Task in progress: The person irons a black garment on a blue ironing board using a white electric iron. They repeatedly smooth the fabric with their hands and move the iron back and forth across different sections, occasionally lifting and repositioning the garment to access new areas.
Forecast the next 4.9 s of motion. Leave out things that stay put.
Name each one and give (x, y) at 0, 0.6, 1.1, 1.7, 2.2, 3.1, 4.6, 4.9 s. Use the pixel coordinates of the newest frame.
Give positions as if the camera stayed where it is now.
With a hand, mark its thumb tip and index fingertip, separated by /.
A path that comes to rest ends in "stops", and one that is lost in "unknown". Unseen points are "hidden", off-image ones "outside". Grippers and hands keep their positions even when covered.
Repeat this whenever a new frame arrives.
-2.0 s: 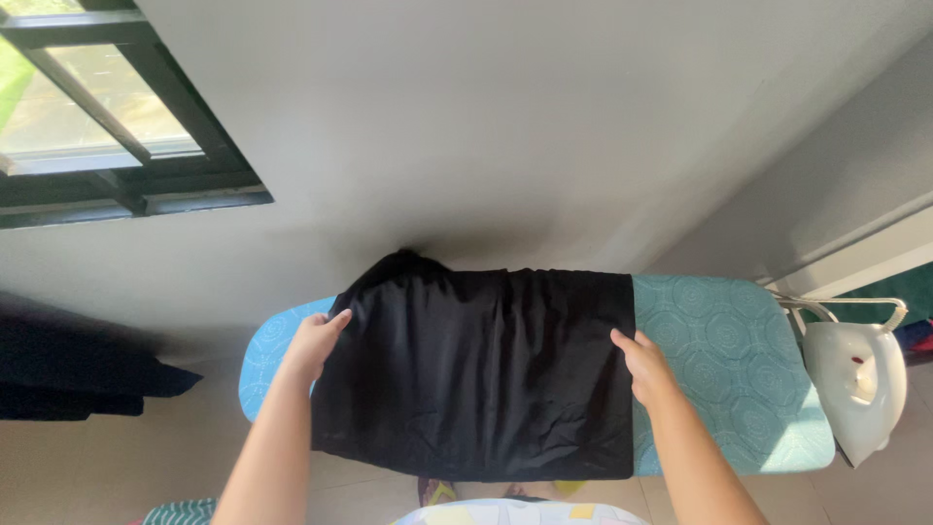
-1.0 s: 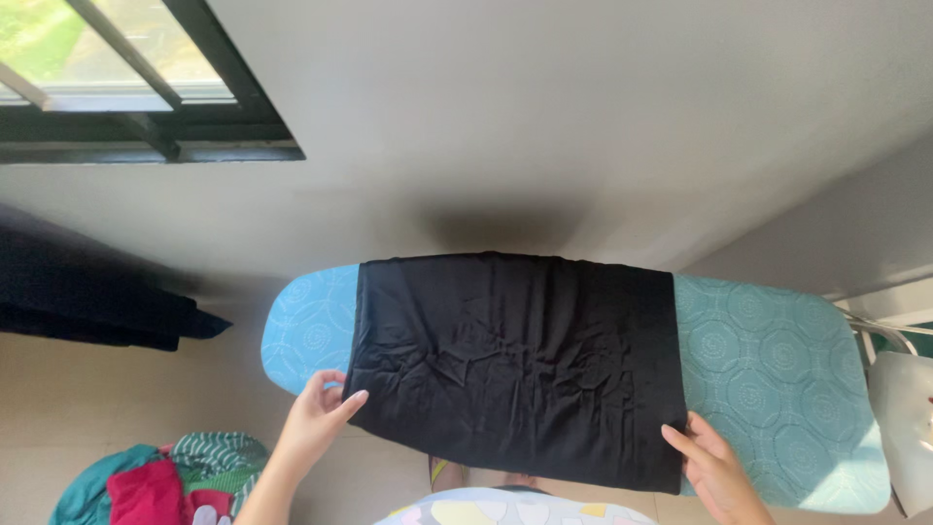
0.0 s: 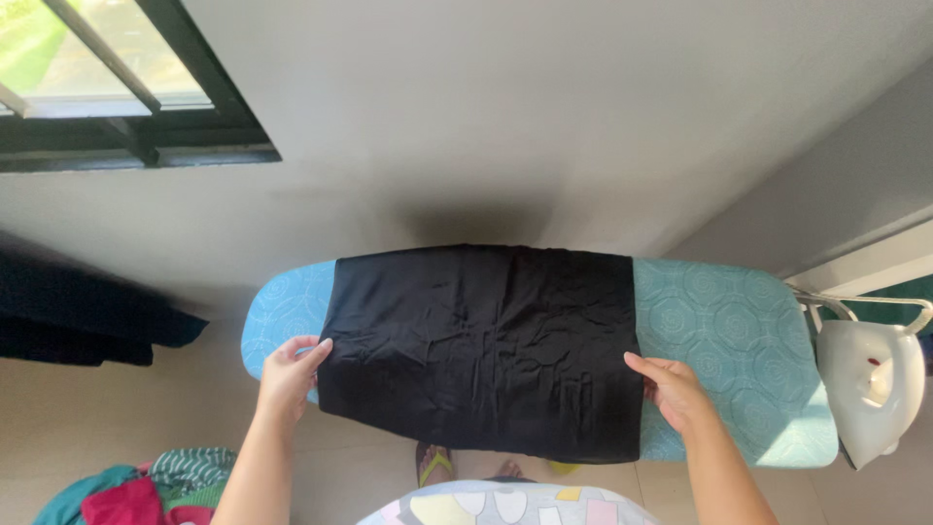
black garment: (484, 353) (452, 349) (496, 354) (474, 359) (437, 382) (407, 383) (421, 337) (412, 345)
white electric iron: (869, 386) (869, 386) (894, 375) (592, 323) (408, 315) (409, 299) (306, 318) (338, 397)
left hand: (330, 340)/(323, 338) (301, 356)/(298, 364) (316, 359)/(316, 366) (339, 359)/(334, 367) (335, 360)/(332, 370) (326, 371)/(327, 384) (328, 408)/(325, 407) (331, 409)/(322, 410)
right hand: (632, 359)/(626, 365) (890, 412)/(866, 389) (900, 384)/(872, 364) (586, 301)/(597, 274) (389, 296)/(418, 277) (393, 285)/(422, 266) (301, 280)/(334, 282) (348, 352)/(380, 337)

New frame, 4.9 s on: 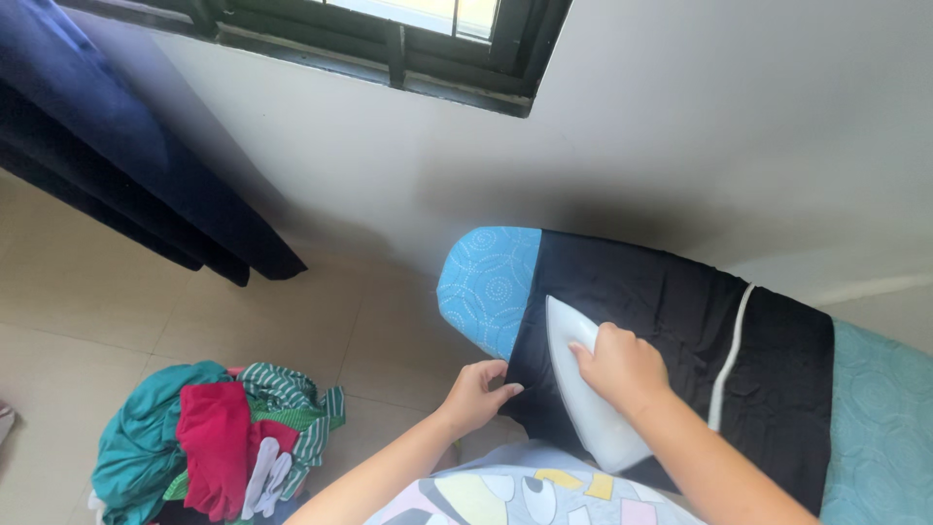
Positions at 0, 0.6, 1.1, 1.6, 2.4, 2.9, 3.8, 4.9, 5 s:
black garment: (685, 357) (644, 350) (644, 350) (644, 350) (737, 363) (701, 354) (728, 366) (633, 362) (651, 364)
white electric iron: (598, 386) (661, 392) (693, 414) (701, 378) (631, 336) (615, 357) (624, 325) (690, 408) (705, 397)
left hand: (520, 388)/(506, 386) (584, 342)/(578, 292) (576, 347)/(571, 295) (560, 317)/(553, 276) (532, 303)/(518, 287) (544, 304)/(534, 305) stops
right hand: (571, 339)/(600, 334) (652, 346)/(675, 362) (686, 369)/(716, 381) (699, 336)/(720, 345) (616, 288)/(640, 297) (603, 308)/(626, 320) (615, 279)/(635, 291) (677, 354)/(709, 364) (698, 346)/(730, 355)

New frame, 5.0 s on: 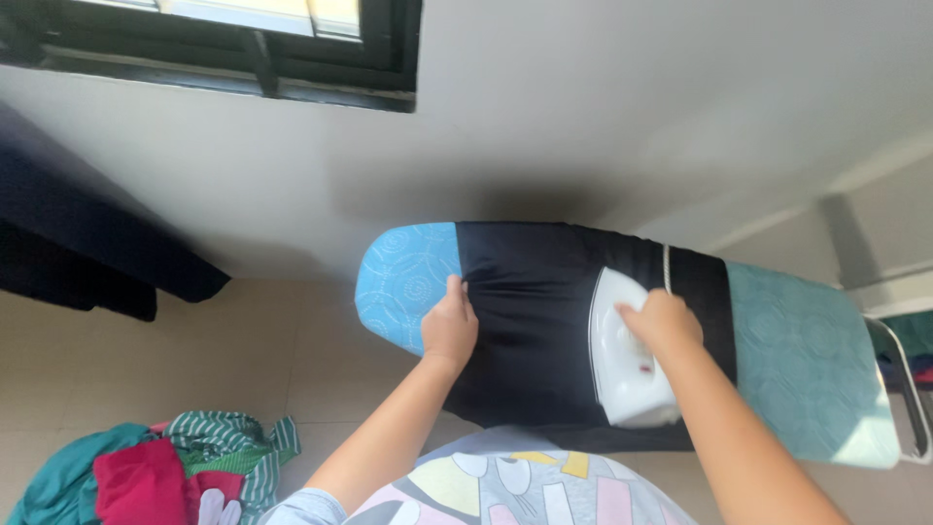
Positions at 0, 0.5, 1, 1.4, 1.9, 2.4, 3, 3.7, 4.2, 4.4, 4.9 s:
black garment: (576, 332) (590, 338) (627, 331) (627, 331) (627, 331) (627, 331) (627, 331) (627, 331) (627, 331) (627, 331) (619, 338)
white electric iron: (631, 353) (654, 373) (681, 337) (688, 344) (698, 330) (720, 330) (745, 384) (760, 394) (862, 411) (914, 453) outside
left hand: (466, 290)/(462, 289) (463, 293)/(452, 260) (599, 331)/(600, 292) (601, 327)/(603, 288) (601, 327)/(603, 289) (602, 326)/(605, 289) (593, 326)/(603, 288) (596, 327)/(599, 288) (576, 334)/(583, 301) (552, 331)/(554, 308) (460, 320)/(434, 307)
right hand: (618, 307)/(648, 310) (636, 327)/(662, 335) (657, 296)/(676, 308) (666, 303)/(683, 316) (680, 289)/(699, 300) (703, 290)/(718, 307) (717, 340)/(739, 353) (731, 352)/(753, 359) (813, 391)/(811, 382) outside/(887, 425) outside

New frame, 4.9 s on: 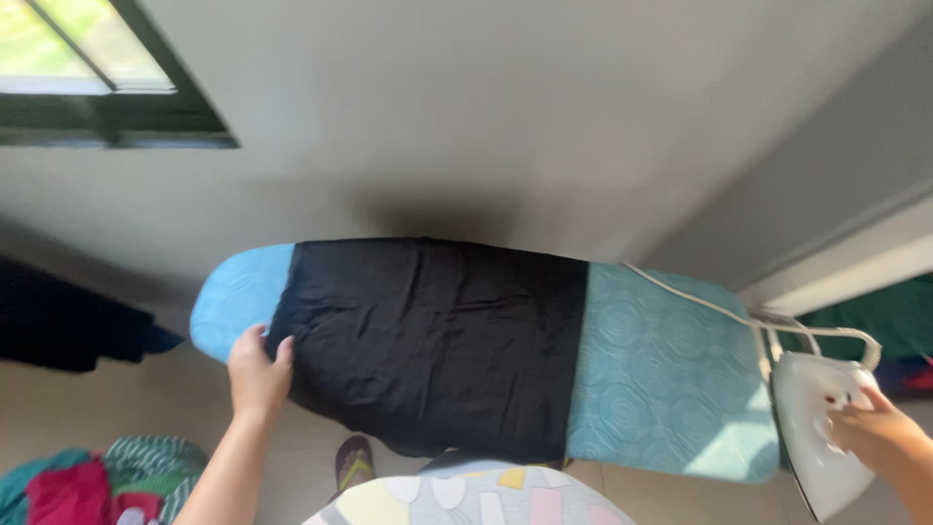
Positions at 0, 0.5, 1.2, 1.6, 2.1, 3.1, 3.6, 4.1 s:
black garment: (434, 347) (440, 347) (458, 350) (469, 362) (431, 327) (451, 340) (429, 341) (434, 352)
white electric iron: (827, 427) (811, 412) stops
left hand: (287, 337)/(263, 326) (291, 339)/(272, 342) (365, 393)/(361, 392) (376, 352)/(395, 349) (585, 360)/(569, 334) (294, 370)/(298, 367) (300, 379)/(304, 372) (266, 315)/(280, 316)
right hand: (838, 435)/(835, 444) (691, 382)/(685, 378) (580, 418)/(582, 417) (633, 411)/(624, 386) (560, 351)/(569, 319) (723, 214)/(716, 210) (600, 332)/(601, 338) (616, 292)/(614, 279)

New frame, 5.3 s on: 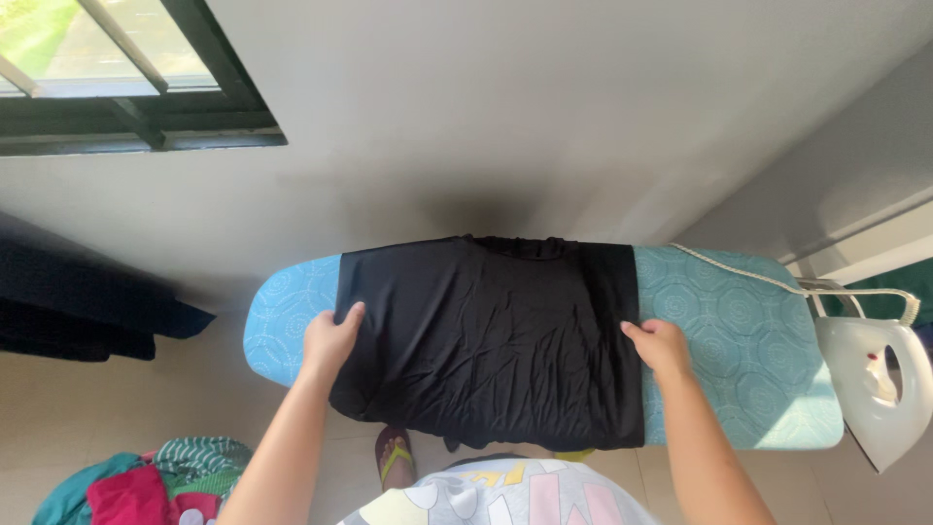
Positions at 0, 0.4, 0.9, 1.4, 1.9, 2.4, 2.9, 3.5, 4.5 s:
black garment: (493, 344) (502, 339) (503, 335) (505, 337) (500, 342) (465, 355) (359, 368) (255, 331) (262, 350)
white electric iron: (875, 382) (875, 382) (875, 382) (875, 382) (873, 345) (560, 295) (407, 289) (375, 286) (373, 303)
left hand: (355, 306)/(336, 320) (332, 256)/(332, 259) (352, 260)/(346, 274) (348, 342)/(341, 350) (338, 330)/(336, 339) (346, 315)/(341, 328) (350, 324)/(346, 332) (344, 331)/(339, 339) (346, 335)/(339, 344)
right hand: (626, 325)/(639, 336) (663, 246)/(660, 244) (721, 288)/(710, 271) (919, 410)/(880, 387) (923, 359)/(887, 337) (547, 273)/(565, 258) (379, 255)/(404, 251) (356, 254)/(383, 262) (361, 268)/(386, 279)

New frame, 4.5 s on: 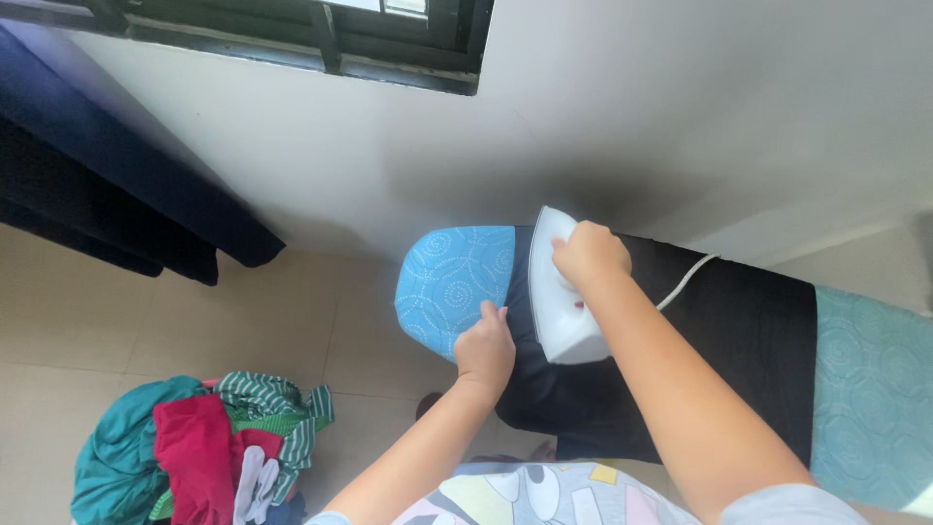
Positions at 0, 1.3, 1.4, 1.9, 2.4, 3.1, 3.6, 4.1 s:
black garment: (685, 357) (665, 311) (670, 287) (614, 353) stops
white electric iron: (566, 289) (621, 385) (630, 360) (621, 334) (644, 388) (671, 365) (675, 389) (678, 393)
left hand: (505, 312)/(494, 320) (510, 315)/(497, 324) (509, 316)/(496, 323) (566, 318)/(560, 277) (569, 324)/(566, 277) (570, 327)/(568, 279) stops
right hand: (557, 249)/(574, 264) (615, 339)/(643, 350) (622, 314)/(646, 322) (616, 290)/(642, 303) (638, 344)/(669, 353) (668, 318)/(700, 326) (669, 340)/(693, 356) (673, 346)/(698, 362)

